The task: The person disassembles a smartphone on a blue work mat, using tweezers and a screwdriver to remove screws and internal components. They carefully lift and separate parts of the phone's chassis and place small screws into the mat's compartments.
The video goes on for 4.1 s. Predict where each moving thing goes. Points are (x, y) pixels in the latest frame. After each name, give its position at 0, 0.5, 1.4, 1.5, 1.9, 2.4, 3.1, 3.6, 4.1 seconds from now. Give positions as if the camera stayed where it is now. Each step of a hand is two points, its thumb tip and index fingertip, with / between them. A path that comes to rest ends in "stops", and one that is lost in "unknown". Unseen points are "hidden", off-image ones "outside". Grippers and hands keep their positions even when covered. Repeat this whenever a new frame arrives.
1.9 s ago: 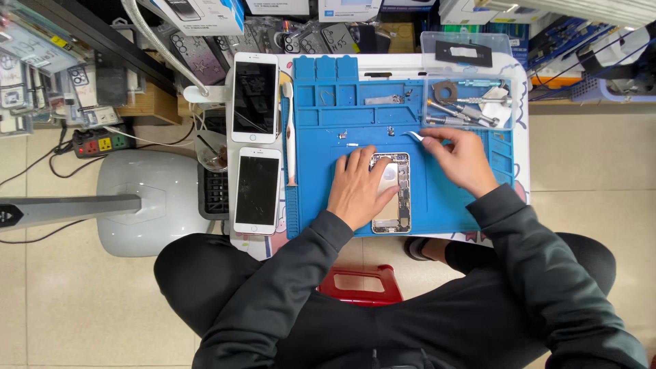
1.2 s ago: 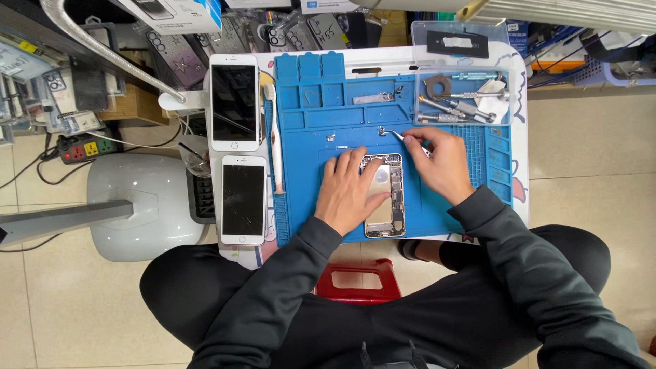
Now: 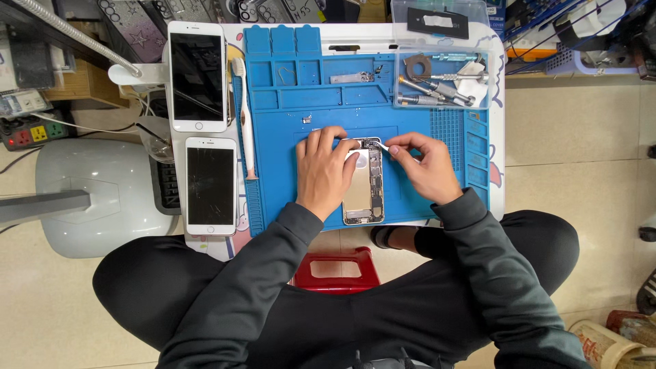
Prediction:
curved metal tweezers: (395, 153) (394, 155) (404, 145) (407, 140) (416, 126) (389, 139) (402, 131) (398, 138) (398, 164)
small metal phone component: (370, 142) (369, 143) (374, 139) (374, 131) (377, 129) hidden hidden hidden (373, 154)
left hand: (356, 153)/(354, 148) (356, 149)/(354, 150) (358, 151)/(355, 150) (355, 157)/(354, 154) (354, 174)/(346, 151) (357, 177)/(351, 151) (350, 176)/(349, 147) (347, 174)/(348, 147) (372, 165)/(371, 151)
right hand: (393, 146)/(387, 142) (390, 145)/(386, 141) (402, 140)/(395, 138) (409, 136)/(401, 134) (422, 118)/(412, 122) (383, 135)/(373, 131) (389, 136)/(387, 132) (391, 137)/(384, 133) (381, 151)/(375, 150)

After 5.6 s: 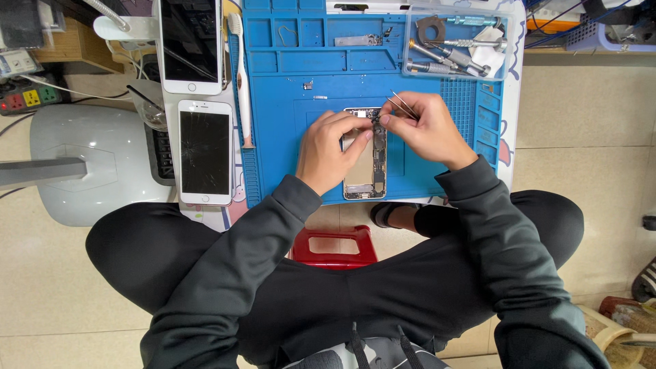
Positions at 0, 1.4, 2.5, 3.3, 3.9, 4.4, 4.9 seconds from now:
curved metal tweezers: (404, 107) (385, 97) (380, 124) (396, 100) (395, 97) stops
left hand: (367, 132)/(373, 124) (361, 119)/(357, 121) (361, 122)/(364, 116) stops
right hand: (384, 120)/(382, 119) (376, 108)/(379, 109) (376, 128)/(375, 114) (379, 111)/(380, 104) stops

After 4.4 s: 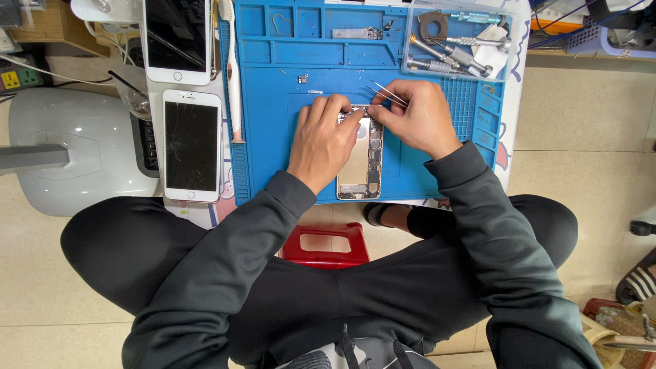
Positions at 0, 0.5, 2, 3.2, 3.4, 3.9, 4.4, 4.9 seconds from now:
curved metal tweezers: (393, 95) (390, 94) (392, 91) (435, 107) (434, 93) (420, 92) (395, 88) (393, 89)
left hand: (356, 122)/(359, 115) (356, 122)/(359, 114) (354, 139)/(365, 119) stops
right hand: (375, 109)/(375, 103) (374, 109)/(376, 103) (367, 108)/(376, 108) (414, 96)/(415, 94) (419, 83)/(408, 86) (405, 93)/(407, 86) (380, 85)/(376, 80) (380, 86)/(375, 81)

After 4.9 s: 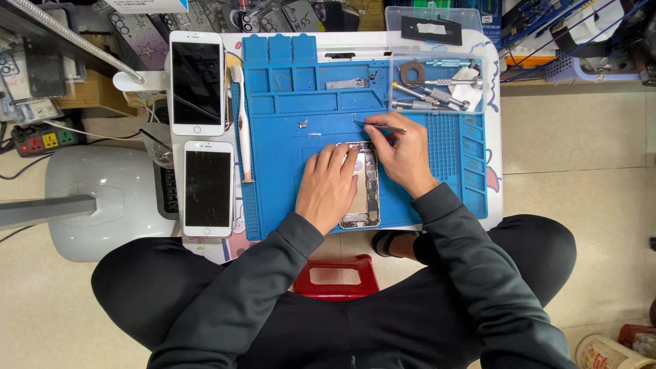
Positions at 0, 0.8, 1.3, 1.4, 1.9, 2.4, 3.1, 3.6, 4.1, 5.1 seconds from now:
curved metal tweezers: (381, 127) (383, 158) (405, 154) (414, 153) (413, 158) (412, 176) (404, 177) (399, 176) (398, 167) (397, 150)
left hand: (355, 176)/(356, 151) (354, 155)/(356, 153) (343, 152)/(346, 147) (348, 153)/(348, 148) (356, 161)/(357, 155) (359, 163)/(360, 156) (358, 161)/(360, 154) (356, 160)/(357, 152) (357, 154)/(357, 147) (356, 170)/(357, 150)
right hand: (370, 125)/(365, 122) (369, 158)/(368, 156) (387, 150)/(384, 148) (391, 148)/(390, 145) (393, 153)/(399, 150) (386, 165)/(384, 170) (381, 167)/(378, 175) (378, 166)/(375, 172) (380, 159)/(376, 161) (384, 150)/(382, 147)

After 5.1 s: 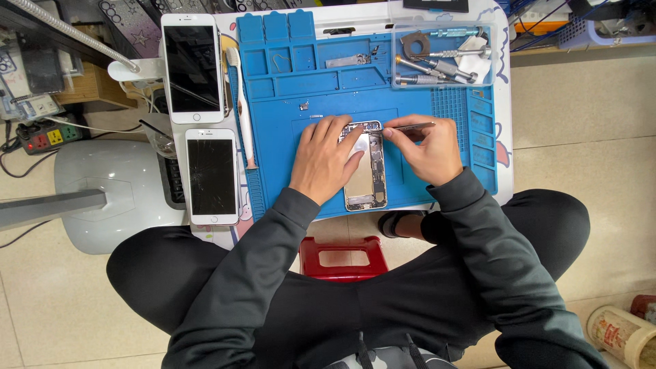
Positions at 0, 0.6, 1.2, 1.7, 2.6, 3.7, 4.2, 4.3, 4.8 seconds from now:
curved metal tweezers: (402, 128) (398, 129) (397, 128) (425, 128) (406, 176) stops
silver precision screwdriver: (453, 71) (453, 71) (453, 71) (453, 71) (451, 70) (406, 113) (389, 117) stops
right hand: (388, 129)/(386, 126) (384, 130)/(383, 126) (385, 128)/(383, 125) (417, 121)/(410, 119) (455, 67)/(460, 64) (393, 116)/(393, 112) (380, 123)/(380, 116) stops

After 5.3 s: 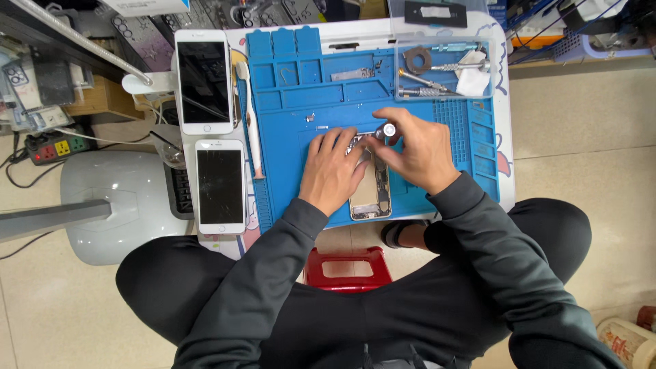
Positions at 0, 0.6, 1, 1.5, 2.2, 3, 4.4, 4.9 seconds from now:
silver precision screwdriver: (382, 133) (360, 136) (367, 135) (376, 135) (375, 134) (378, 133) (421, 112) (402, 125)
right hand: (371, 135)/(375, 116) (364, 129)/(359, 125) (372, 124)/(368, 121) (372, 134)/(373, 125) (373, 134)/(378, 128) (374, 133)/(379, 127) (406, 112)/(404, 110) (387, 127)/(386, 124)

